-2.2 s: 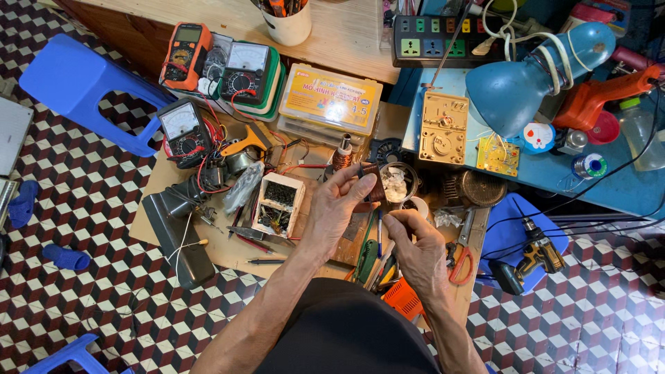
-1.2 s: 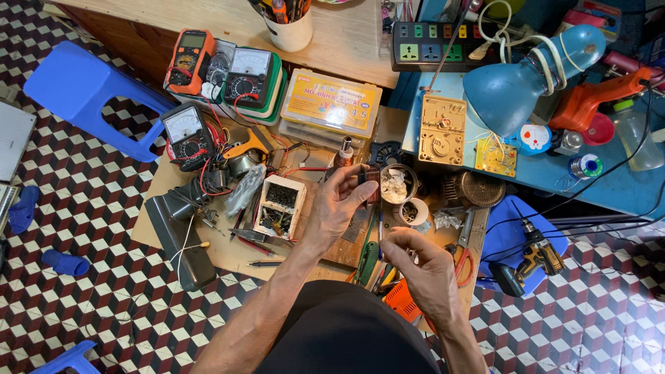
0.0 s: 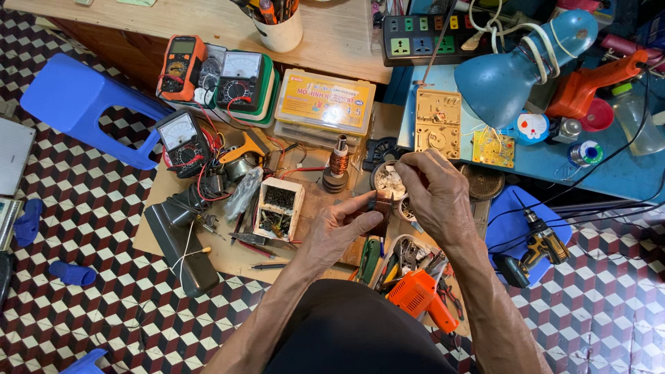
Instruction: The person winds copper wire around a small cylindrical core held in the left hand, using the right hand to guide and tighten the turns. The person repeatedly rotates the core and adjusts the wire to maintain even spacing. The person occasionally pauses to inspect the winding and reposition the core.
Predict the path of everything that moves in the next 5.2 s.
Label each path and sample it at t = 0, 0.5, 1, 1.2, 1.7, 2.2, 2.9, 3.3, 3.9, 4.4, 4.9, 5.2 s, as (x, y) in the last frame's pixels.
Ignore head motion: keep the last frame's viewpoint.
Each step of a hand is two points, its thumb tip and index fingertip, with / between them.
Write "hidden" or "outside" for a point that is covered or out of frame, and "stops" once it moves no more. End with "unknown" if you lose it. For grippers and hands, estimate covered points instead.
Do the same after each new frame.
small black core wound with copper wire: (379, 214) (371, 187) (372, 185) (373, 186) (374, 185) (367, 213) (372, 208) (362, 175) (367, 176) (366, 177) (348, 179) (343, 205)
thin copper wire strand: (394, 181) (382, 207) (381, 213) (382, 214) (387, 219) (378, 187) (382, 187) (379, 204) (379, 209) (379, 209) (369, 214) (364, 201)
left hand: (376, 218)/(380, 195) (365, 187)/(368, 169) (367, 187)/(369, 168) (369, 188)/(368, 169) (375, 195)/(369, 167) (363, 215)/(368, 194) (367, 213)/(375, 193) (354, 171)/(366, 165) (364, 175)/(368, 164) (362, 174)/(366, 163) (360, 189)/(347, 165) (345, 211)/(343, 187)
right hand: (400, 168)/(403, 164) (380, 217)/(376, 210) (383, 224)/(383, 222) (385, 226)/(383, 223) (396, 238)/(392, 236) (388, 186)/(385, 178) (388, 185)/(391, 180) (384, 215)/(382, 213) (380, 225)/(380, 221) (381, 225)/(380, 221) (378, 230)/(378, 228) (385, 208)/(389, 202)

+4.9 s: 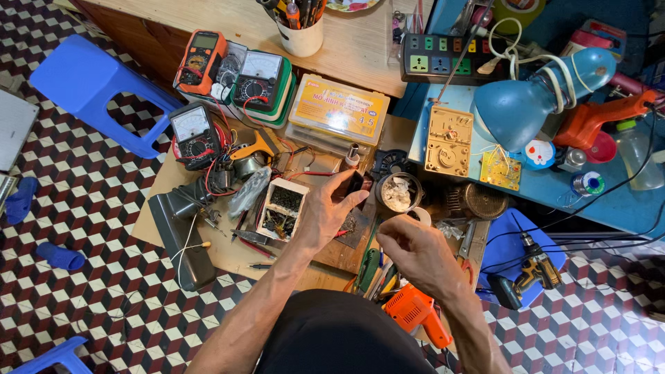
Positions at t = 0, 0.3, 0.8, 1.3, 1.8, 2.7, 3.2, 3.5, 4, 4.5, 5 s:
small black core wound with copper wire: (355, 187) (349, 211) (353, 220) (361, 210) (365, 190) (384, 182) (371, 180) (362, 216) (361, 216) (363, 217) (356, 190)
thin copper wire strand: (374, 223) (373, 210) (380, 177) (390, 167) (381, 197) (385, 213) (378, 222) (381, 196) (378, 193) (379, 197) (360, 217)
left hand: (367, 197)/(355, 173) (351, 217)/(350, 194) (348, 222)/(364, 207) (356, 215)/(369, 198) (361, 190)/(373, 181) (381, 176)/(385, 167) (375, 188)/(372, 171) (362, 216)/(368, 199) (359, 219)/(367, 202) (362, 218)/(371, 203) (356, 188)/(357, 180)
right hand: (382, 240)/(381, 238) (394, 219)/(398, 213) (395, 163)/(398, 158) (404, 153)/(407, 149) (386, 203)/(386, 199) (384, 228)/(384, 224) (378, 241)/(378, 239) (388, 202)/(393, 191) (382, 194)/(384, 188) (386, 199)/(385, 196) (359, 230)/(360, 225)

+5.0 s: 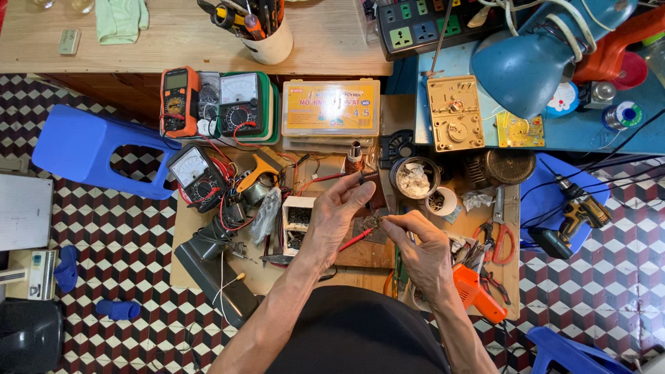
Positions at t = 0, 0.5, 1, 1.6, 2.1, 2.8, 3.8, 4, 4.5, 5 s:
small black core wound with copper wire: (371, 190) (372, 191) (374, 187) (336, 194) (328, 207) (373, 231) (405, 232) (405, 231) (404, 232) (388, 193)
thin copper wire strand: (381, 215) (381, 216) (381, 221) (356, 226) (354, 243) (395, 261) (421, 201) (420, 200) (416, 206) (402, 226)
left hand: (370, 191)/(369, 178) (370, 191)/(369, 176) (382, 197)/(368, 175) (349, 194)/(331, 178) (337, 211)/(322, 196) (372, 252)/(373, 212) (401, 249)/(405, 214) (400, 249)/(402, 213) (399, 246)/(405, 210) (384, 196)/(388, 180)
right hand: (385, 229)/(384, 223) (385, 230)/(385, 225) (387, 237)/(387, 229) (363, 240)/(371, 241) (363, 258)/(364, 257) (413, 279)/(413, 260) (429, 198)/(428, 184) (429, 199)/(428, 185) (422, 203)/(419, 197) (408, 241)/(406, 237)

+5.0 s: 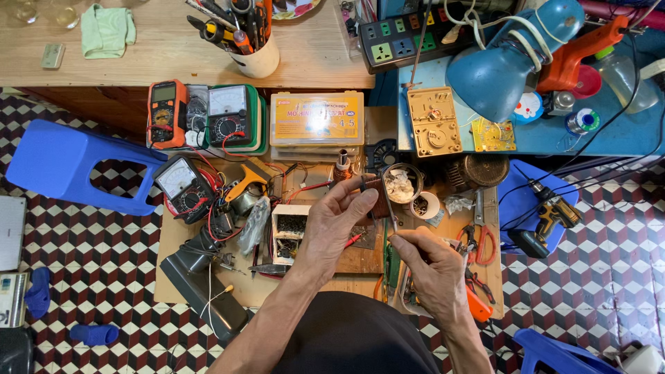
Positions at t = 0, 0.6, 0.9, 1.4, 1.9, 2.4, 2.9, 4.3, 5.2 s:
small black core wound with copper wire: (375, 196) (394, 198) (395, 200) (382, 195) (394, 227) (395, 229) (380, 197) stops
thin copper wire strand: (389, 229) (400, 233) (401, 234) (403, 237) (409, 193) (408, 194) (393, 221) stops
left hand: (371, 199)/(374, 184) (392, 200)/(390, 180) (392, 203)/(391, 182) (386, 205)/(384, 180) (391, 234)/(390, 208) (391, 236)/(392, 211) (379, 198)/(385, 184) (379, 197)/(379, 180) (381, 200)/(379, 179)
right hand: (395, 243)/(393, 239) (405, 249)/(403, 245) (406, 250)/(403, 245) (415, 256)/(411, 252) (413, 182)/(414, 177) (413, 184)/(413, 181) (398, 234)/(393, 229) (396, 238)/(392, 233) (396, 239)/(393, 235)

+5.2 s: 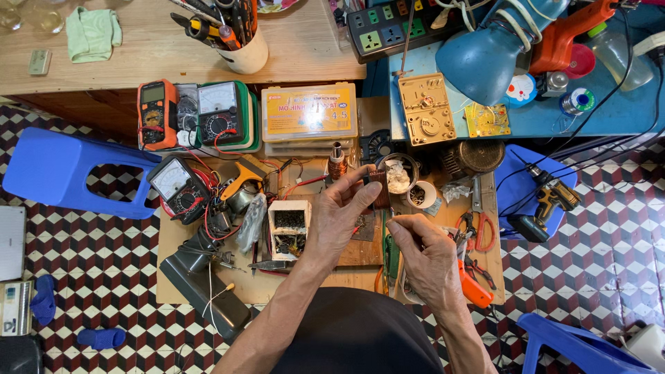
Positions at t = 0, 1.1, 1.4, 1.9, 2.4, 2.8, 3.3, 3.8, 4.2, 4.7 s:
small black core wound with copper wire: (376, 189) (360, 214) (361, 215) (364, 213) (365, 206) (355, 174) (356, 173) (369, 170) (341, 147) (373, 219)
thin copper wire strand: (389, 215) (371, 187) (372, 187) (375, 187) (376, 190) (368, 200) (368, 199) (377, 202) (374, 219) (384, 171)
left hand: (376, 191)/(374, 170) (357, 214)/(357, 195) (361, 216)/(363, 195) (361, 216)/(365, 196) (360, 207)/(367, 190) (352, 173)/(353, 162) (353, 171)/(353, 154) (366, 176)/(363, 148) (347, 160)/(336, 134) (372, 230)/(373, 197)
right hand: (393, 229)/(390, 226) (376, 182)/(376, 175) (377, 182)/(377, 177) (379, 184)/(380, 176) (378, 194)/(372, 188) (371, 211)/(368, 204) (369, 211)/(369, 205) (381, 218)/(380, 216) (386, 245)/(386, 236) (393, 157)/(395, 148)

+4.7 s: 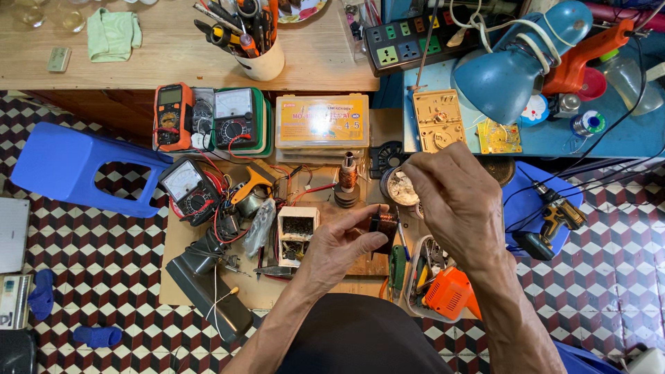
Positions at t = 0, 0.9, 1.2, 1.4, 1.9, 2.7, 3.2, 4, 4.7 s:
small black core wound with copper wire: (383, 231) (381, 218) (382, 201) (385, 199) (384, 200) (383, 197) (372, 232) (378, 235) (368, 198)
thin copper wire strand: (400, 184) (393, 207) (389, 226) (393, 226) (392, 226) (391, 225) (397, 184) (394, 172) (382, 224)
left hand: (382, 241)/(384, 208) (379, 222)/(380, 197) (381, 203)/(380, 182) (386, 202)/(384, 181) (384, 201)/(382, 180) (384, 203)/(376, 176) (372, 239)/(373, 211) (376, 240)/(376, 216) (365, 198)/(372, 183)
right hand: (410, 171)/(412, 162) (396, 212)/(390, 207) (391, 237)/(389, 233) (394, 235)/(393, 231) (392, 235)/(391, 231) (394, 241)/(391, 238) (412, 168)/(411, 167) (400, 148)/(404, 146) (388, 233)/(384, 229)

